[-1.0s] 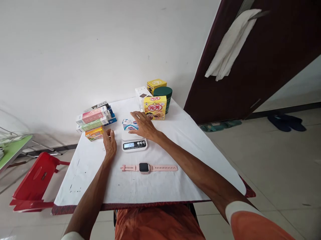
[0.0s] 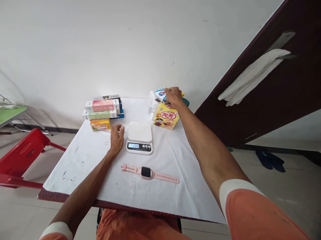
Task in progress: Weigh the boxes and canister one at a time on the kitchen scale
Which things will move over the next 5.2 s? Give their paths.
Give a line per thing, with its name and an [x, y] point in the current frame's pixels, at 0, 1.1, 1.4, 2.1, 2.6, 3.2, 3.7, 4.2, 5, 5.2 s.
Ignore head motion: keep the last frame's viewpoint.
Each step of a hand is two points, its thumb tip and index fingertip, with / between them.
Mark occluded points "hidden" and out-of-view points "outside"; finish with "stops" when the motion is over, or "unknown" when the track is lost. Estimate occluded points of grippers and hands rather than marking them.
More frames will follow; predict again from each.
long pink box: [102, 105] [102, 105] [102, 105] [101, 107] [106, 103] [140, 131] stops
right hand: [166, 88]/[164, 94] [102, 128]/[100, 122] [103, 120]/[102, 114] [108, 111]/[109, 105] [116, 107]/[114, 103] [149, 135]/[147, 130] [169, 132]/[165, 137] [164, 136]/[163, 142] [142, 134]/[144, 123] [138, 135]/[138, 126]

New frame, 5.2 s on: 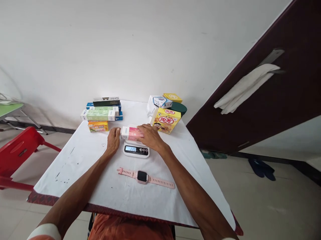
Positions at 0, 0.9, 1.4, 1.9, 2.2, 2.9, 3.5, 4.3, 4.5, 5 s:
long pink box: [136, 134] [186, 143] [179, 144] [175, 144] stops
long light green box: [98, 115] [98, 115] [98, 115] [98, 115] [99, 114] [126, 115] [138, 134] stops
left hand: [118, 128]/[120, 131] [118, 128]/[120, 131] [118, 129]/[120, 131] [119, 130]/[120, 132] [121, 130]/[120, 131] [118, 128]/[121, 131] [112, 124]/[119, 129] stops
right hand: [136, 138]/[136, 129] [181, 134]/[187, 139] [171, 136]/[181, 137] [119, 122]/[121, 116] [103, 122]/[105, 113] [131, 124]/[135, 117] [143, 141]/[146, 132] [161, 140]/[162, 132] [160, 141]/[160, 132] [150, 133]/[154, 124]

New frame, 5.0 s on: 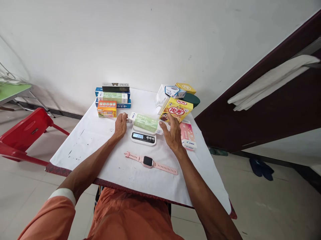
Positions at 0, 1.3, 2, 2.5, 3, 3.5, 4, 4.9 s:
long light green box: [146, 123] [193, 131] [191, 129] stops
orange and yellow box: [107, 109] [107, 109] [107, 109] [104, 107] [111, 97] [147, 116] [144, 117] [147, 118]
left hand: [124, 111]/[128, 117] [125, 111]/[128, 116] [128, 116]/[129, 118] [130, 118]/[130, 117] [132, 117]/[131, 115] [127, 119]/[130, 116] stops
right hand: [160, 122]/[164, 113] [189, 122]/[198, 126] [126, 116]/[130, 111] [97, 113]/[111, 101] [103, 105]/[118, 89] [139, 119]/[155, 106] [133, 120]/[153, 109] [172, 124]/[165, 125]

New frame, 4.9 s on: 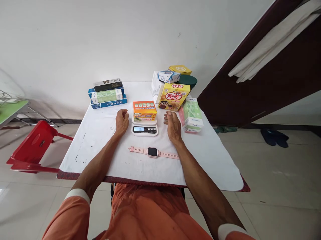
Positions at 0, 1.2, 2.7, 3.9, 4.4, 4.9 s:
orange and yellow box: [144, 111] [149, 108] [171, 115] stops
long black and silver box: [108, 84] [108, 84] [108, 84] [120, 88] [143, 110] [145, 112]
right hand: [170, 112]/[164, 113] [146, 115]/[148, 101] [128, 106]/[126, 97] [124, 91]/[123, 87] [145, 112]/[146, 109] [145, 108]/[149, 104]

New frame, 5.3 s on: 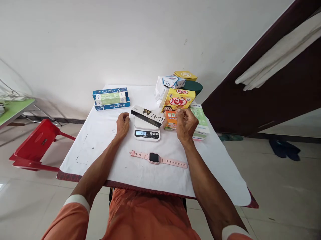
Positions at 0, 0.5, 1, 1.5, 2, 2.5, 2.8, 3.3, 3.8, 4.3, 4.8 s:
long black and silver box: [148, 116] [148, 116] [148, 115] [152, 109] [183, 108] [186, 111] stops
long light green box: [111, 99] [111, 99] [111, 99] [111, 99] [111, 99] [111, 99] [111, 99] [111, 99] [111, 99] [107, 102] [106, 105]
blue toothpaste box: [113, 105] [113, 105] [113, 105] [113, 105] [113, 105] [113, 105] [113, 105] [113, 105] [113, 107] [109, 109] [109, 112]
right hand: [179, 109]/[176, 115] [174, 114]/[170, 117] [150, 114]/[153, 106] [152, 113]/[152, 107] [179, 112]/[181, 104] [152, 109]/[154, 104] [120, 106]/[124, 95] [111, 92]/[116, 89] [117, 103]/[126, 97] [117, 113]/[122, 102] [120, 116]/[120, 107]

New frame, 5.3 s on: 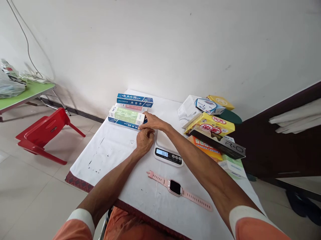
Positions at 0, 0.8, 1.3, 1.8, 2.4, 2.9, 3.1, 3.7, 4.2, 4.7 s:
long light green box: [127, 115] [135, 112] stops
blue toothpaste box: [126, 123] [128, 120] [125, 120] [161, 122] [167, 132] [170, 133] [170, 133] [168, 129] [197, 124] [228, 154]
left hand: [150, 134]/[155, 132] [147, 131]/[152, 130] [148, 130]/[148, 133] [148, 131]/[152, 131] stops
right hand: [138, 130]/[140, 118] [142, 116]/[143, 110] [131, 125]/[128, 117] [165, 129]/[165, 118] [166, 137]/[171, 129] [214, 137]/[207, 136] [222, 143]/[214, 142] [162, 133]/[166, 126] [194, 129]/[196, 117] [223, 159]/[223, 146]

